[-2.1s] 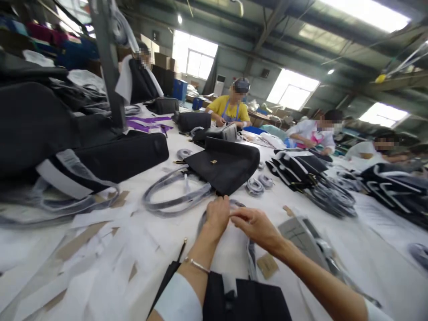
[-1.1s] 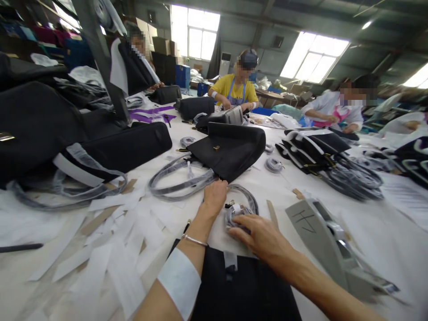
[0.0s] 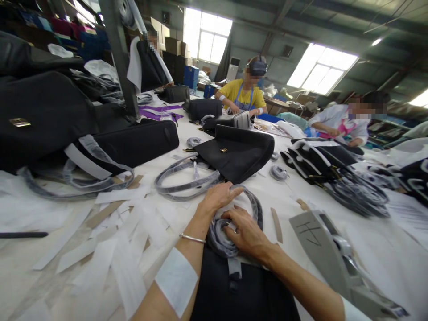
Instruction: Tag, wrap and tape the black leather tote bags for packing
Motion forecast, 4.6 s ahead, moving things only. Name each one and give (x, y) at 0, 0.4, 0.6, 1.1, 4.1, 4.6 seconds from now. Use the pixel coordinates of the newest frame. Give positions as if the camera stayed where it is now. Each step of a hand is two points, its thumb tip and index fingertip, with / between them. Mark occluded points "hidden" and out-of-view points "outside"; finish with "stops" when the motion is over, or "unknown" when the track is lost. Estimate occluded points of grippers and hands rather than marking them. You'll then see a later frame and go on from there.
coiled plastic-wrapped strap: (223, 235) (230, 227) (233, 215) (237, 217) hidden hidden
left hand: (241, 189)/(232, 191) (231, 189)/(225, 195) (229, 191)/(227, 193) (229, 193)/(233, 194) unknown
right hand: (229, 229)/(223, 221) (236, 217)/(238, 218) (236, 207)/(233, 204) (244, 211)/(232, 202) unknown

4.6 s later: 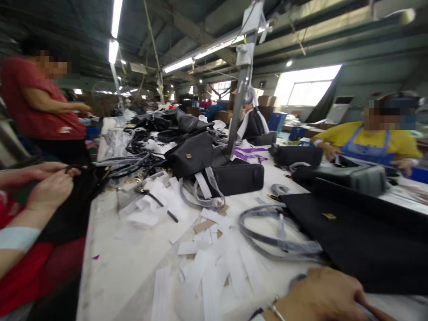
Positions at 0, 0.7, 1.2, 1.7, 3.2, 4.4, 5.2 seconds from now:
black leather tote bag: hidden hidden outside outside (253, 318) hidden hidden
left hand: outside/(367, 315) (388, 300)/(372, 315) (366, 294)/(365, 307) (373, 299)/(371, 306) (360, 311)/(361, 313) outside outside

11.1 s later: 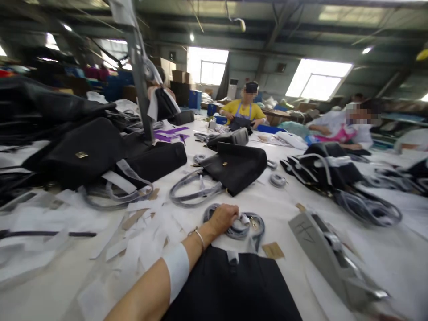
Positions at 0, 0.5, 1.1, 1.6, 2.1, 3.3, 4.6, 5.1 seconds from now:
black leather tote bag: (233, 288) (238, 305) (235, 306) (236, 305) (236, 306) (231, 292) outside outside
coiled plastic-wrapped strap: (238, 226) (241, 226) (241, 229) (240, 229) (240, 230) (240, 229) (242, 275) (236, 295)
left hand: (238, 217)/(239, 218) (239, 216)/(239, 217) (234, 219)/(239, 218) (233, 219)/(238, 220) (233, 219)/(235, 221) (239, 217)/(238, 210) (255, 270)/(247, 244) (238, 274)/(237, 265)

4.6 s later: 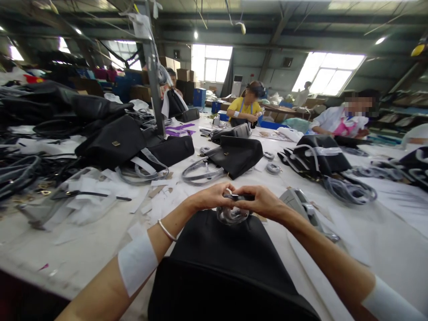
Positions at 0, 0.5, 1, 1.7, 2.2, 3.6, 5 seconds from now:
black leather tote bag: (227, 272) (226, 291) (224, 295) (224, 287) (226, 287) (231, 295) (226, 268)
coiled plastic-wrapped strap: (232, 211) (228, 222) (225, 227) (224, 221) (224, 227) (219, 233) (225, 220)
left hand: (239, 206)/(237, 197) (229, 211)/(230, 209) (226, 211)/(224, 209) (231, 197)/(229, 203) (233, 208)/(229, 207) (227, 226)/(221, 213) (230, 206)/(232, 212)
right hand: (235, 204)/(232, 199) (229, 201)/(227, 204) (233, 218)/(226, 211) (235, 212)/(228, 205) (233, 215)/(230, 210) (222, 222)/(227, 217) (233, 207)/(229, 211)

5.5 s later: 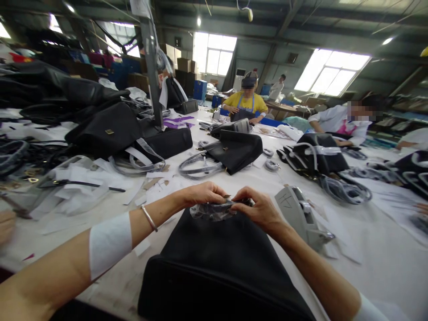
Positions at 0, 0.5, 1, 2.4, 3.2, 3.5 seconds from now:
coiled plastic-wrapped strap: (220, 212) (222, 216) (226, 222) (211, 219) (219, 228) (219, 226)
brown cardboard strip: (227, 197) (229, 191) (226, 193) (218, 191) (224, 196) hidden
left hand: (227, 205)/(232, 207) (230, 199)/(226, 208) (228, 220)/(230, 216) (223, 207)/(223, 207) (220, 216)/(226, 212) (220, 215)/(227, 212)
right hand: (233, 205)/(235, 202) (230, 198)/(228, 202) (226, 200)/(230, 198) (232, 220)/(224, 215) (223, 209)/(221, 216) (225, 208)/(219, 213)

